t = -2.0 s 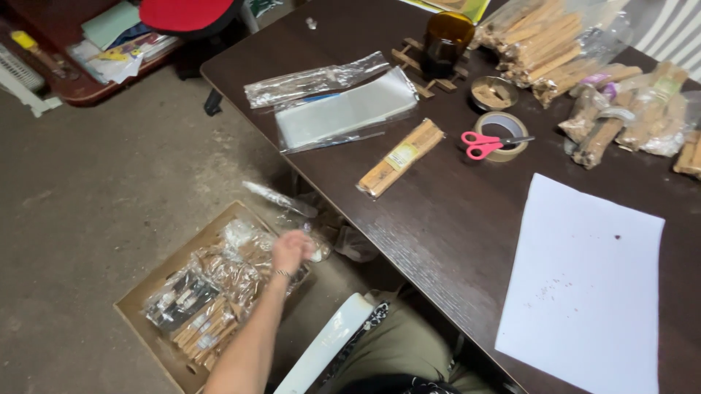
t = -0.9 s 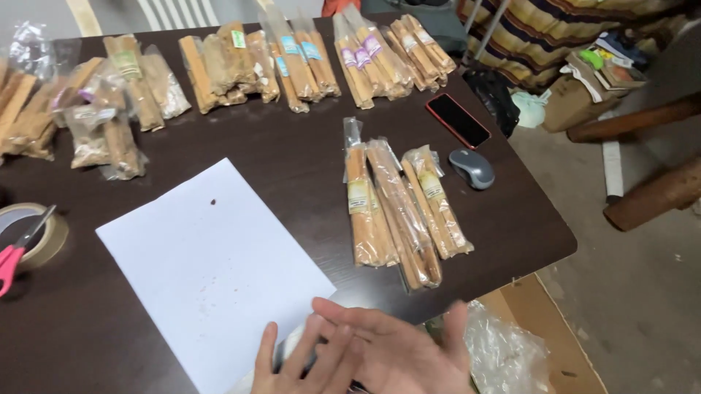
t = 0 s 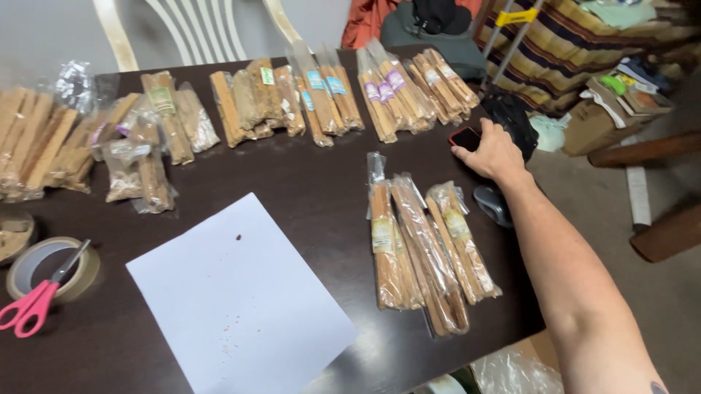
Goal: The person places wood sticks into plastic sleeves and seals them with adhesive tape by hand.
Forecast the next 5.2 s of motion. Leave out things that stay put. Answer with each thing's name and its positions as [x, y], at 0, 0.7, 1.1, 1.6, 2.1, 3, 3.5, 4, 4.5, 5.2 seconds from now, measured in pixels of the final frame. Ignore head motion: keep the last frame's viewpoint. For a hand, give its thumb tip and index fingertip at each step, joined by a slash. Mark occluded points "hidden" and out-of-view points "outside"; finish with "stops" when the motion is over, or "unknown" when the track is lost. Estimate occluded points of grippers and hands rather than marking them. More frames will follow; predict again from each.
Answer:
white sheet of paper: [241, 298] [249, 308] [233, 321] [248, 315] [248, 301] [241, 307] stops
plastic sleeve with yellow-green label: [384, 243] [384, 243] [384, 243] [384, 243] [384, 243] [384, 243] [384, 243] [384, 243] [391, 236] [277, 283]
bunch of wood sticks: [384, 243] [384, 243] [384, 243] [384, 243] [384, 243] [384, 243] [384, 243] [384, 243] [391, 236] [286, 294]
right hand: [455, 149]/[483, 122] [454, 147]/[464, 124] [470, 155]/[490, 113] outside/[354, 332] [361, 360]/[351, 324] [382, 361]/[383, 363] [358, 369]/[280, 369] [380, 358]/[379, 312] [401, 295]/[382, 274] [311, 378]/[298, 369]

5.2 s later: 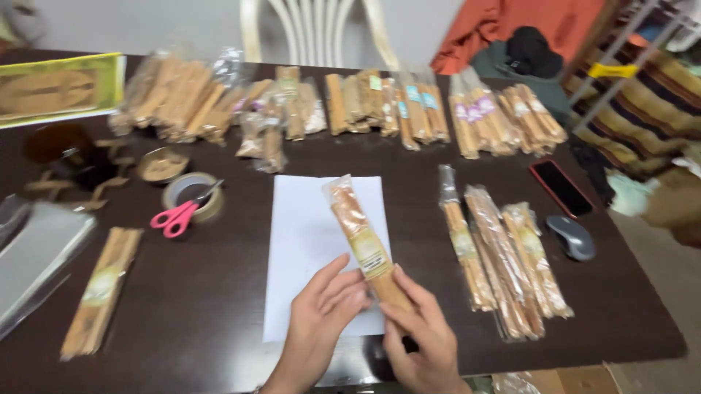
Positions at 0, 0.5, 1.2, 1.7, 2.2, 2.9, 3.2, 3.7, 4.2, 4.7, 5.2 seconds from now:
plastic sleeve with yellow-green label: [365, 243] [356, 276] [349, 265] [289, 265] [289, 245] [298, 230] [315, 223] [313, 212] [310, 194] [315, 181] [261, 183]
bunch of wood sticks: [370, 254] [355, 282] [344, 279] [277, 267] [276, 244] [290, 211] [311, 207] [311, 199] [310, 196] [317, 221] [300, 219]
left hand: [362, 295]/[350, 258] [362, 298]/[367, 275] [328, 352]/[326, 314] [204, 301]/[196, 295] [190, 251]/[190, 259] [267, 164]/[255, 181] [301, 162]/[289, 165] [321, 166]/[283, 116] [324, 137]/[287, 163] [320, 118]/[307, 139] [214, 141]/[206, 155]
right hand: [389, 318]/[382, 306] [370, 238]/[342, 228] [385, 165]/[367, 164] [357, 223]/[355, 226] [360, 229]/[358, 232] [363, 223]/[356, 210] [328, 179]/[313, 132] [306, 152]/[302, 122] [333, 148]/[331, 93] [314, 232]/[297, 181] [317, 246]/[308, 233]

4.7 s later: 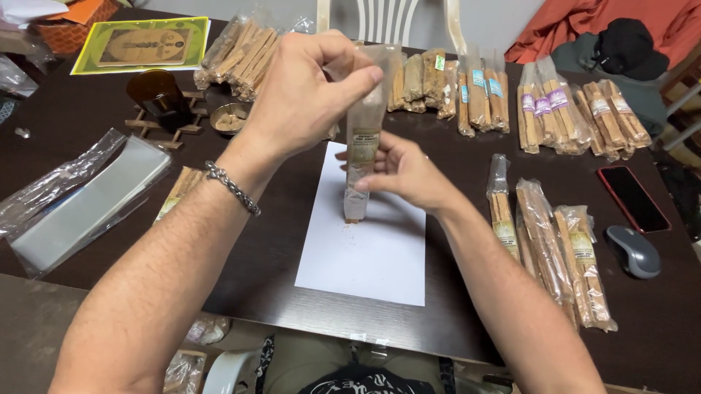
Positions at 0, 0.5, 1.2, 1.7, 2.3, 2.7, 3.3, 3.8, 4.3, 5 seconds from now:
white sheet of paper: [367, 224] [367, 224] [367, 224] [367, 224] [369, 209] [361, 205] stops
plastic sleeve with yellow-green label: [364, 142] [314, 140] [309, 241] [310, 244] [317, 252] [344, 269] [344, 281] [344, 294] [341, 307] [331, 317]
bunch of wood sticks: [359, 181] [345, 179] [348, 229] [347, 230] [353, 230] [367, 237] [365, 236] [368, 237] [368, 231] [368, 230]
left hand: [378, 70]/[362, 89] [280, 87]/[272, 99] [277, 268]/[269, 238] [267, 261]/[273, 259] [296, 267]/[282, 272] [327, 301]/[325, 305] [326, 315]/[331, 317] [330, 324]/[325, 336] [328, 330]/[326, 352] [315, 347]/[315, 368]
right hand: [355, 188]/[347, 139] [356, 206]/[350, 194] [395, 227]/[381, 192] [390, 217]/[381, 190] [341, 320]/[325, 274] [343, 309]/[317, 277] [338, 312]/[320, 280] [341, 313]/[320, 284] [348, 297]/[325, 276] [353, 277]/[325, 270]

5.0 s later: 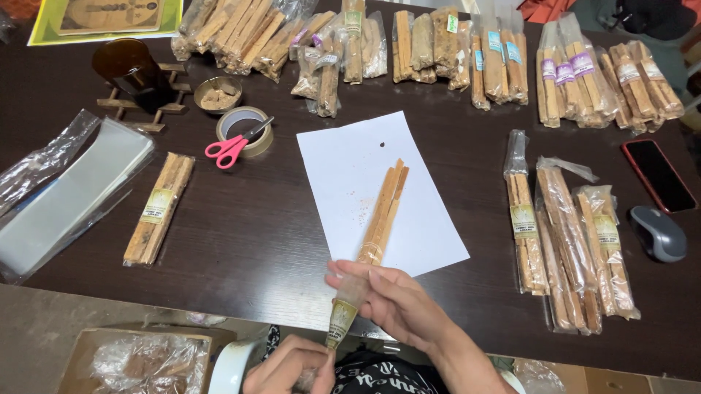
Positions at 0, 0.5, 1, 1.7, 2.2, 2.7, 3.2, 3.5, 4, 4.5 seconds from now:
plastic sleeve with yellow-green label: [344, 312] [322, 328] [296, 287] [262, 237] [274, 229] [251, 211] [256, 197] stops
clear unlabelled plastic sleeve: hidden hidden hidden hidden hidden hidden hidden hidden [67, 199] [21, 158]
left hand: [331, 352]/[333, 374] [302, 365]/outside unknown
right hand: [368, 273]/[336, 263] [371, 268]/[337, 260] [375, 260]/[345, 250] [429, 272]/[428, 239] [415, 308]/[415, 267] [471, 234]/[497, 273] [482, 295]/[493, 273] [486, 281]/[482, 272] [512, 247]/[505, 245] [496, 258]/[487, 260]

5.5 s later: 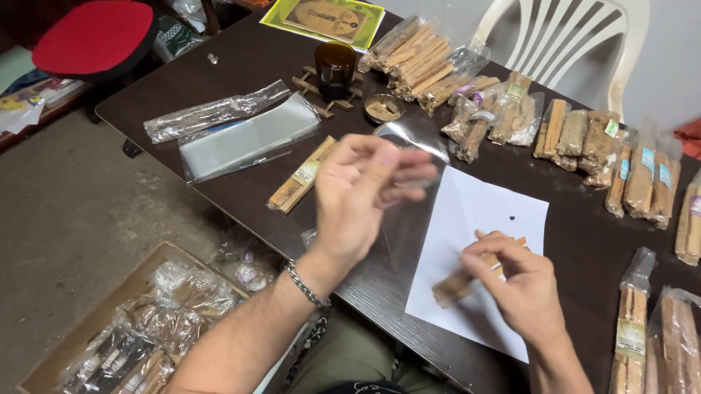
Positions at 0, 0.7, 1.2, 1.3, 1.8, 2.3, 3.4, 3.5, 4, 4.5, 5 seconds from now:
clear unlabelled plastic sleeve: [422, 197] [452, 211] [464, 210] [467, 210] [473, 211] [479, 215] [535, 235] [550, 242] [523, 232] [509, 232] [516, 239]
left hand: [397, 156]/[398, 154] [412, 156]/[388, 138] [413, 170]/[393, 143] [411, 165]/[395, 143] [429, 171]/[424, 145] [435, 173]/[425, 153] [516, 217]/[518, 168] [545, 238]/[559, 189] [460, 241]/[462, 243] [422, 211]/[421, 218] [485, 263]/[477, 202]
right hand: [466, 259]/[468, 258] [512, 248]/[504, 245] [551, 248]/[545, 266] [554, 250]/[543, 256] [563, 261]/[556, 263] [572, 275]/[568, 278] [550, 288]/[624, 199] [530, 268]/[580, 193] [624, 220]/[629, 217] [610, 226]/[603, 231] [590, 230]/[574, 228]

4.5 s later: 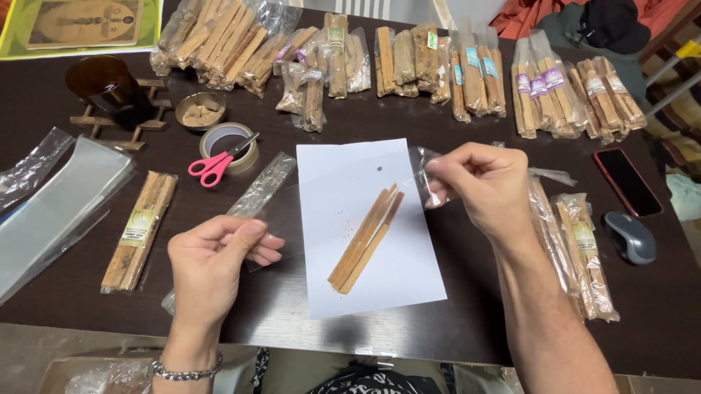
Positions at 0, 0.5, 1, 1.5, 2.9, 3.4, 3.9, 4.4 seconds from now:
clear unlabelled plastic sleeve: [350, 205] [352, 214] [373, 205] [377, 209] [473, 213] [468, 210] [459, 206] [440, 225]
single wood stick: hidden hidden hidden hidden hidden [385, 187] [454, 129] hidden
left hand: [260, 224]/[265, 228] [338, 250]/[304, 191] [358, 227]/[356, 238] [361, 232]/[359, 246] [380, 208]/[378, 212] [377, 208]/[374, 211] [441, 134]/[461, 129] [469, 164]/[465, 163]
right hand: [431, 157]/[428, 164] [409, 174]/[397, 178] [400, 182]/[392, 168] [402, 182]/[389, 173] [532, 190]/[527, 173] [514, 195]/[510, 184] [488, 200]/[482, 189] [472, 207]/[467, 194]

